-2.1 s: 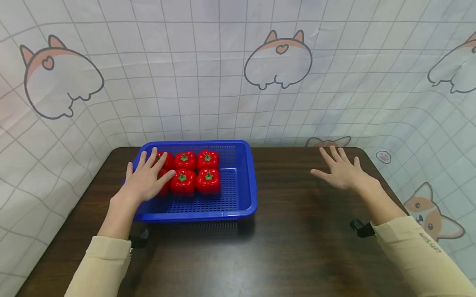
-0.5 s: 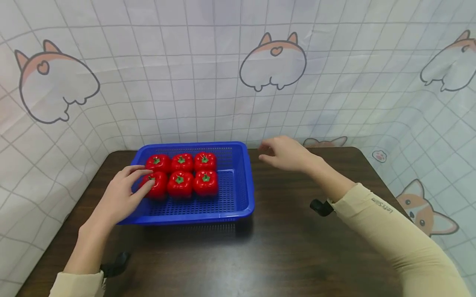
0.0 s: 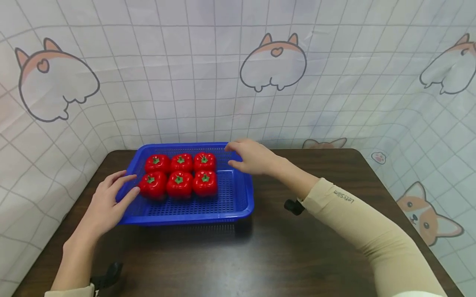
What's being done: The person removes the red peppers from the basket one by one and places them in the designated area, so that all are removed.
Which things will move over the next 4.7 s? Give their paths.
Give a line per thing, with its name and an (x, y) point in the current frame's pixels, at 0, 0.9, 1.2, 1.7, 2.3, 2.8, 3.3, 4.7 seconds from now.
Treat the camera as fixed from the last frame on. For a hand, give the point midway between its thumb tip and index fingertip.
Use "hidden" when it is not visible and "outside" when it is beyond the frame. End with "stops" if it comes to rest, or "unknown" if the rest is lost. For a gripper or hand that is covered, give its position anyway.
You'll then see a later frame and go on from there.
red bell pepper: (205, 183) (205, 183) (203, 185) (204, 186) (206, 186) (211, 178) (222, 168) (269, 159)
left hand: (141, 182) (135, 192) (135, 193) (136, 193) (136, 194) (136, 190) (136, 190) unknown
right hand: (227, 158) (201, 177) (199, 182) (199, 183) (200, 184) (205, 173) (217, 164) (263, 156)

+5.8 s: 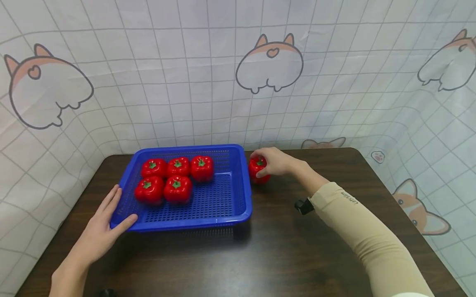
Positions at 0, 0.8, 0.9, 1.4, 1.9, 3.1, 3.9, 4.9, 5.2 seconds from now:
red bell pepper: (202, 168) (202, 168) (202, 168) (202, 168) (202, 168) (201, 171) (209, 166) (235, 150) (252, 146)
right hand: (253, 166) (253, 157) (251, 153) (229, 147) (206, 155) (199, 169) (205, 162) (231, 147) (248, 143)

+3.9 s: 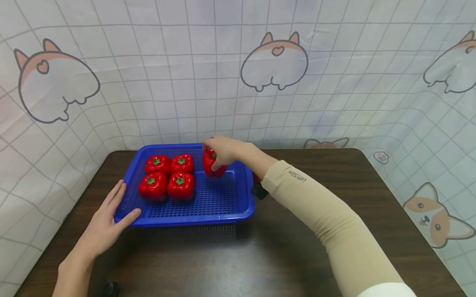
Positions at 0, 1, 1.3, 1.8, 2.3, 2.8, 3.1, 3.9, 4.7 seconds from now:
red bell pepper: (213, 163) (240, 147) (256, 143) (279, 142) (289, 152) (288, 160) (286, 164) stops
right hand: (209, 160) (235, 145) (252, 141) (274, 140) (284, 148) (281, 159) (280, 162) (279, 163) (256, 148)

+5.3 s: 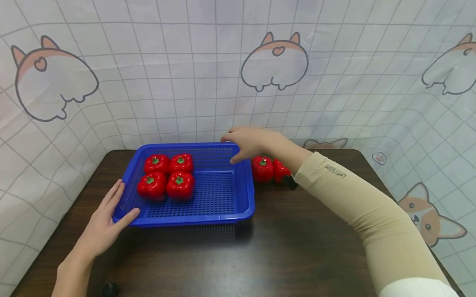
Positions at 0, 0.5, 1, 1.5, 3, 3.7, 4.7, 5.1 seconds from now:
red bell pepper: (180, 186) (180, 186) (180, 186) (177, 188) (198, 180) (221, 165) (262, 154) (276, 153)
right hand: (226, 153) (199, 167) (181, 181) (177, 187) (196, 179) (217, 164) (258, 154) (270, 153)

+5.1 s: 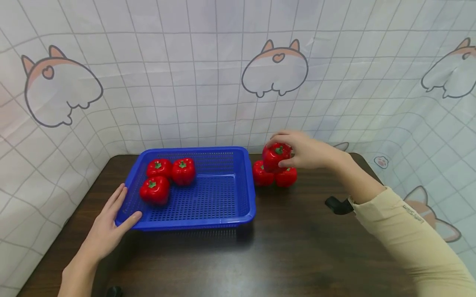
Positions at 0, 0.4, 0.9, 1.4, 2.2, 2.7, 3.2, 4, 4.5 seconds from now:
red bell pepper: (277, 157) (294, 153) (310, 157) (314, 166) (309, 173) stops
right hand: (271, 157) (289, 152) (305, 155) (308, 164) (303, 170) (302, 169) (298, 162) (263, 151) (239, 152)

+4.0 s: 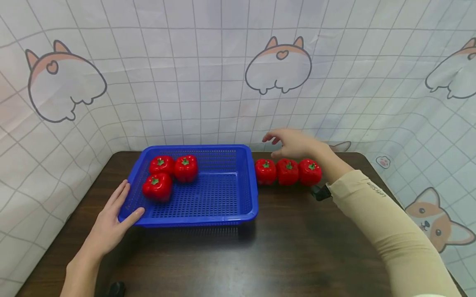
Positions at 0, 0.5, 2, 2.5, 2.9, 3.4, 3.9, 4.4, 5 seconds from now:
red bell pepper: (185, 168) (185, 168) (185, 168) (184, 171) (184, 171) (189, 172) (199, 175) (208, 175) (219, 177)
right hand: (266, 149) (241, 150) (192, 165) (185, 168) (186, 170) (190, 171) (199, 174) (207, 174) (217, 176)

